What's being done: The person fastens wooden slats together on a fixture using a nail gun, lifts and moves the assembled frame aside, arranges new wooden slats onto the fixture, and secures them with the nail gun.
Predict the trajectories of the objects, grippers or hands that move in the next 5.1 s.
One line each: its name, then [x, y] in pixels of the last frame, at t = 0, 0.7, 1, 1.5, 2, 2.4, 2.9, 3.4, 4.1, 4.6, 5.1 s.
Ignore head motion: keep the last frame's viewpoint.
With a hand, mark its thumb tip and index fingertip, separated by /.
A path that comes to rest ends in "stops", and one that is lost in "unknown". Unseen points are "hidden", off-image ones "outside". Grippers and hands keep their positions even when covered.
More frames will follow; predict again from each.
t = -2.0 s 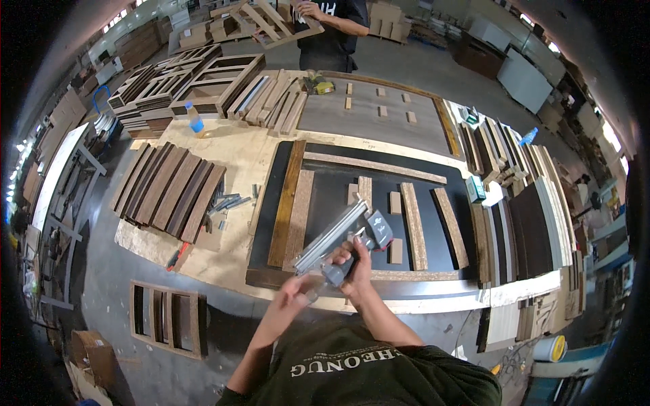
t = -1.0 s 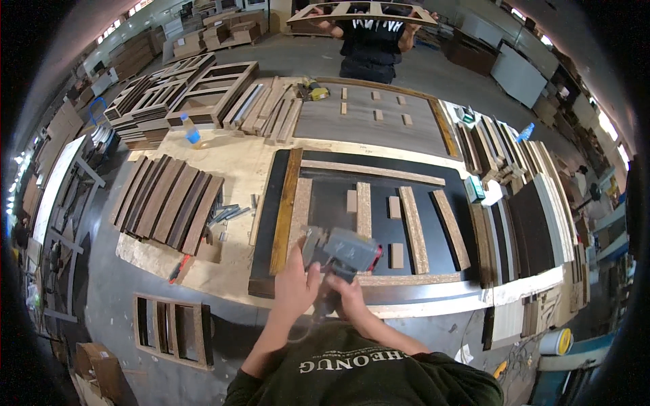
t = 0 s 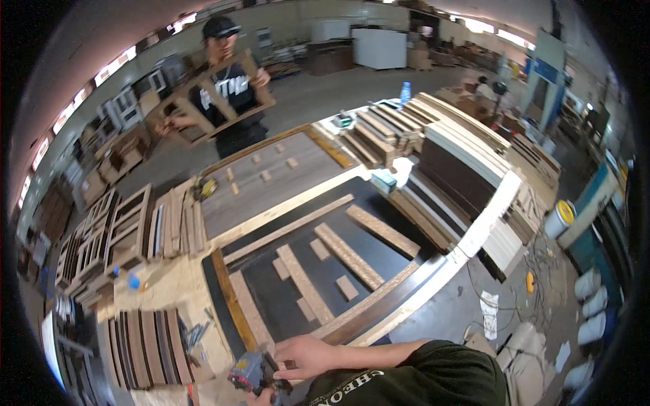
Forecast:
gray pneumatic nail gun: [254, 376] [260, 350] [263, 339] [270, 339] [269, 341] [271, 338] [285, 326] [384, 216] [450, 213] [477, 223] [348, 269]
left hand: [273, 388]/[272, 384] [259, 384]/[252, 380] [260, 372]/[255, 370] [256, 351]/[257, 352] [262, 356]/[261, 358] [267, 354]/[267, 357] [274, 353]/[273, 357] [279, 356]/[279, 360] [281, 358]/[281, 363] [284, 390]/[286, 394] [298, 376]/[278, 355]
right hand: [280, 375]/[289, 366] [278, 389]/[267, 377] [274, 383]/[274, 374] [285, 386]/[281, 378] [286, 390]/[285, 381] [286, 385]/[282, 379] [290, 367]/[286, 362] [363, 241]/[357, 239] [435, 235]/[426, 231] [460, 241]/[443, 236] [336, 315]/[335, 296]

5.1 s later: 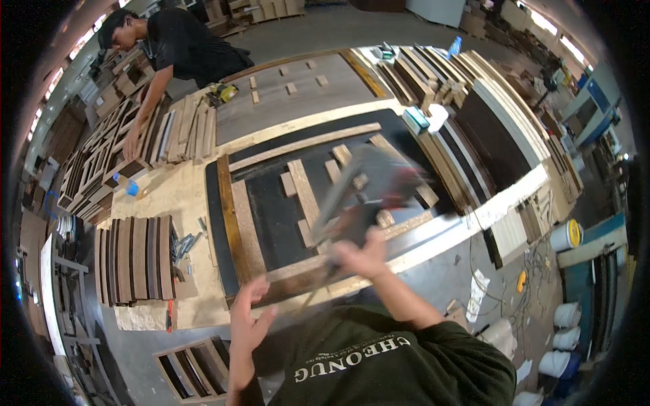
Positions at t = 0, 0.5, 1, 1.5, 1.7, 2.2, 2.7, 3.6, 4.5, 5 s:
gray pneumatic nail gun: [364, 198] [266, 295] [341, 290] [343, 275] [350, 271] [355, 259] [356, 257] [364, 255] [320, 226] [320, 226]
wide particleboard slat: [404, 167] [404, 167] [404, 167] [404, 167] [404, 167] [404, 167] [404, 167] [404, 167] [448, 135] [447, 142]
left hand: [282, 309]/[265, 282] [282, 301]/[268, 295] [357, 297]/[340, 290] [358, 281]/[343, 279] [361, 283]/[343, 272] [355, 272]/[345, 255] [356, 268]/[349, 253] [361, 266]/[353, 249] [386, 194]/[373, 172] [401, 195]/[386, 167]
right hand: [340, 247]/[342, 225] [337, 290]/[323, 271] [367, 233]/[359, 207] [384, 244]/[363, 212] stops

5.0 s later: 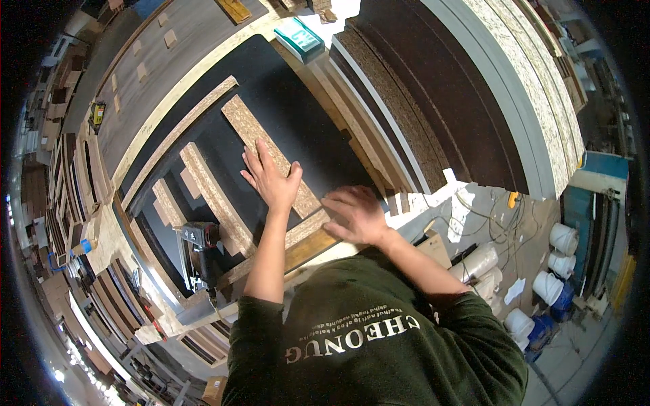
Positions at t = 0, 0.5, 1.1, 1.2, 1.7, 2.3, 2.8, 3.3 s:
gray pneumatic nail gun: [198, 254] [198, 254] [198, 254] [198, 254] [199, 247] [260, 246] [278, 245] [280, 246]
right hand: [329, 224]/[326, 202] [328, 223]/[330, 212] [294, 166]/[296, 132] [283, 156]/[287, 116] [282, 162]/[285, 107] [282, 168]/[283, 108] unknown

